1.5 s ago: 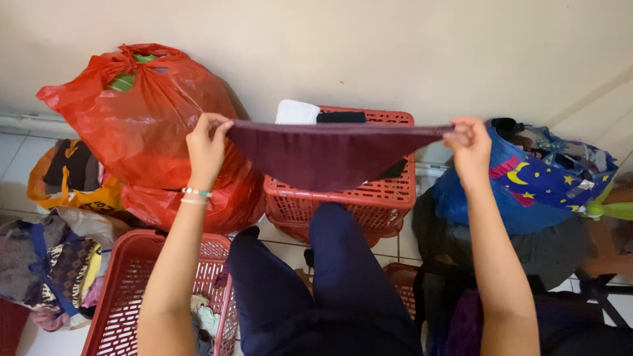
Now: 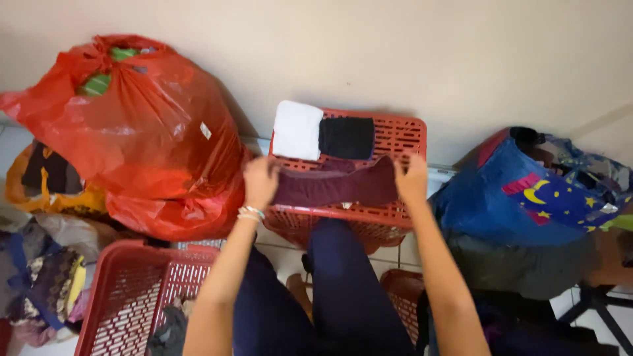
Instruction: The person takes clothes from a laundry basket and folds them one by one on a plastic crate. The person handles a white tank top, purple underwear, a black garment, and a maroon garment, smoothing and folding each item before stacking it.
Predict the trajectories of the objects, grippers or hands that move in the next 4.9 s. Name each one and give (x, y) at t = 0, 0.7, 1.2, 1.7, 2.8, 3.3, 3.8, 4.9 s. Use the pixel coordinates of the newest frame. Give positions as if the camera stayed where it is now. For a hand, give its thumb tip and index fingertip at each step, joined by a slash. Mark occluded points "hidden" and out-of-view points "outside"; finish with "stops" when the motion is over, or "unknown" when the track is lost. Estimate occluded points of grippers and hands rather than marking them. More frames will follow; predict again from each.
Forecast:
maroon underwear: (334, 188) (336, 187) (335, 179) (325, 186) (314, 203) (315, 207) (321, 201) (310, 196)
left hand: (277, 168)/(276, 163) (318, 173)/(318, 168) (323, 173)/(320, 162) (330, 168)/(327, 151) (312, 194)/(300, 165) (303, 197)/(299, 177) (306, 187)/(294, 176) (292, 235)/(295, 221)
right hand: (396, 163)/(403, 156) (363, 173)/(364, 167) (355, 169)/(358, 158) (342, 193)/(338, 186) (337, 190)/(320, 189) (341, 189)/(336, 182) (344, 176)/(347, 177) (332, 232)/(329, 225)

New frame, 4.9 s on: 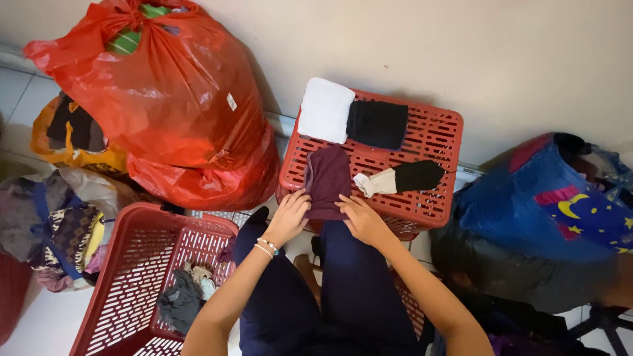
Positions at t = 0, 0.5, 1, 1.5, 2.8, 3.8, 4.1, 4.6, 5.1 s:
maroon underwear: (327, 182) (321, 171) (321, 165) (357, 132) (365, 125) (384, 185) (384, 185) (384, 185) hidden
black and cream sock: (402, 179) (402, 179) (402, 179) (402, 179) (402, 179) (376, 260) (374, 287) (402, 238) hidden
left hand: (306, 219)/(310, 206) (307, 166)/(299, 154) (318, 168)/(297, 158) (351, 129)/(341, 119) (358, 138)/(351, 115) (372, 261)/(361, 228) (368, 274)/(352, 243) (250, 341)/(244, 334) outside
right hand: (345, 220)/(343, 212) (335, 160)/(341, 158) (322, 168)/(344, 159) (367, 133)/(373, 129) (375, 143)/(392, 126) (374, 280)/(375, 255) (386, 286)/(387, 278) (394, 233)/(412, 205) (251, 270)/(238, 252)

